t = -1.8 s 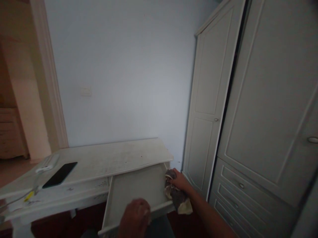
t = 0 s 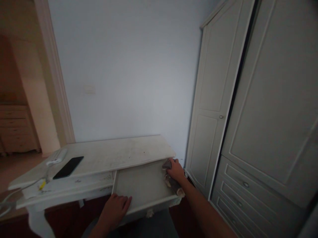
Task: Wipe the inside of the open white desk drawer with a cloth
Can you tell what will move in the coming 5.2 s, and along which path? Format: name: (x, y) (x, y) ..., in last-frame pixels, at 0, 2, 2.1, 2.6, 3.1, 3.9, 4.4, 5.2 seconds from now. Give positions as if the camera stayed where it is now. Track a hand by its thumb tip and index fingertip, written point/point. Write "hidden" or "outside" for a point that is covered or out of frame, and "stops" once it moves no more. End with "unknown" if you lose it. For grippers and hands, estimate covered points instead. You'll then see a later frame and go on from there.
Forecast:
gray-brown and cream cloth: (172, 178) hidden (183, 193) (195, 203) (152, 206) (153, 206) (174, 200) (164, 204)
left hand: (126, 203)/(131, 200) (126, 199)/(124, 208) (126, 199)/(124, 207) (127, 200)/(125, 208) (127, 199)/(130, 201) (124, 199)/(129, 201) (127, 202)/(129, 202) (129, 199)/(127, 207)

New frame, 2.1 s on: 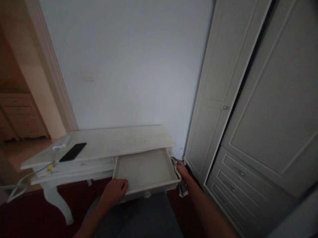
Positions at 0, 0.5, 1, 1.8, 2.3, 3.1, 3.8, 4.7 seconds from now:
gray-brown and cream cloth: (180, 178) (190, 188) (150, 188) (151, 187) (170, 184) (162, 186) (145, 190) (148, 188)
left hand: (127, 181)/(125, 187) (127, 182)/(126, 188) (128, 181)/(130, 182) (125, 180)/(129, 182) (128, 184)/(130, 183) (129, 181)/(128, 188) (124, 186)/(130, 181) (123, 186)/(128, 180)
right hand: (171, 162)/(170, 161) (185, 177)/(179, 167) (137, 203)/(134, 182) (134, 200)/(137, 182) (160, 191)/(160, 176) (150, 196)/(151, 179) (121, 200)/(123, 179) (128, 201)/(130, 181)

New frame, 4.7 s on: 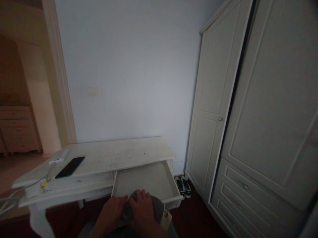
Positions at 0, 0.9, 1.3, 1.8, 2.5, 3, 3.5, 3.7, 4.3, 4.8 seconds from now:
gray-brown and cream cloth: (149, 208) (163, 203) (148, 209) (170, 200) (169, 205) (166, 217) (165, 217) (170, 200) (158, 205) (160, 204)
right hand: (126, 226)/(129, 201) (143, 216)/(148, 197) (130, 222)/(133, 202) (164, 206)/(164, 193) (166, 213)/(167, 203) (165, 228)/(162, 215) (165, 224)/(164, 214) (172, 201)/(173, 195) (130, 210)/(135, 201) (154, 215)/(153, 199)

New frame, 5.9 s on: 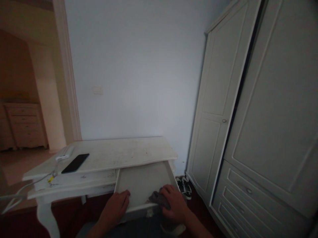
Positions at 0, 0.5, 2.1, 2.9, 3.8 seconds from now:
gray-brown and cream cloth: (164, 205) (145, 210) (143, 211) (151, 207) (168, 204)
right hand: (163, 210)/(159, 195) (128, 222)/(131, 200) (113, 231)/(122, 196) (130, 229)/(137, 199) (153, 203)/(159, 196)

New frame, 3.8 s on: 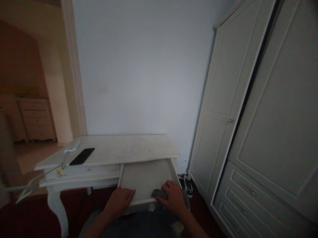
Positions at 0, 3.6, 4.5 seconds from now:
gray-brown and cream cloth: (170, 202) (142, 186) (141, 187)
left hand: (133, 194)/(133, 197) (131, 196)/(133, 203) (132, 194)/(131, 204)
right hand: (155, 200)/(161, 193) (126, 189)/(125, 185) (134, 201)/(126, 192)

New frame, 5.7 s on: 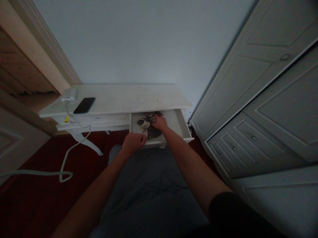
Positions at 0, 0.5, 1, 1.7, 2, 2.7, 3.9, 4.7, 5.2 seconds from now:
gray-brown and cream cloth: (150, 126) (160, 125) (137, 126) (155, 124) (138, 128) (153, 125) (150, 129) (151, 130) (163, 132)
left hand: (145, 136)/(141, 140) (145, 136)/(142, 141) (145, 136)/(141, 141) (144, 136)/(142, 141) (144, 136)/(142, 141) (144, 136)/(142, 141) (144, 137)/(142, 141) (152, 132)/(157, 123) (161, 132)/(165, 125)
right hand: (150, 124)/(154, 117) (161, 125)/(162, 118) (137, 131)/(137, 122) (153, 123)/(158, 117) (138, 133)/(135, 127) (153, 124)/(154, 116) (148, 128)/(147, 119) (173, 145)/(177, 141) (172, 143)/(176, 141)

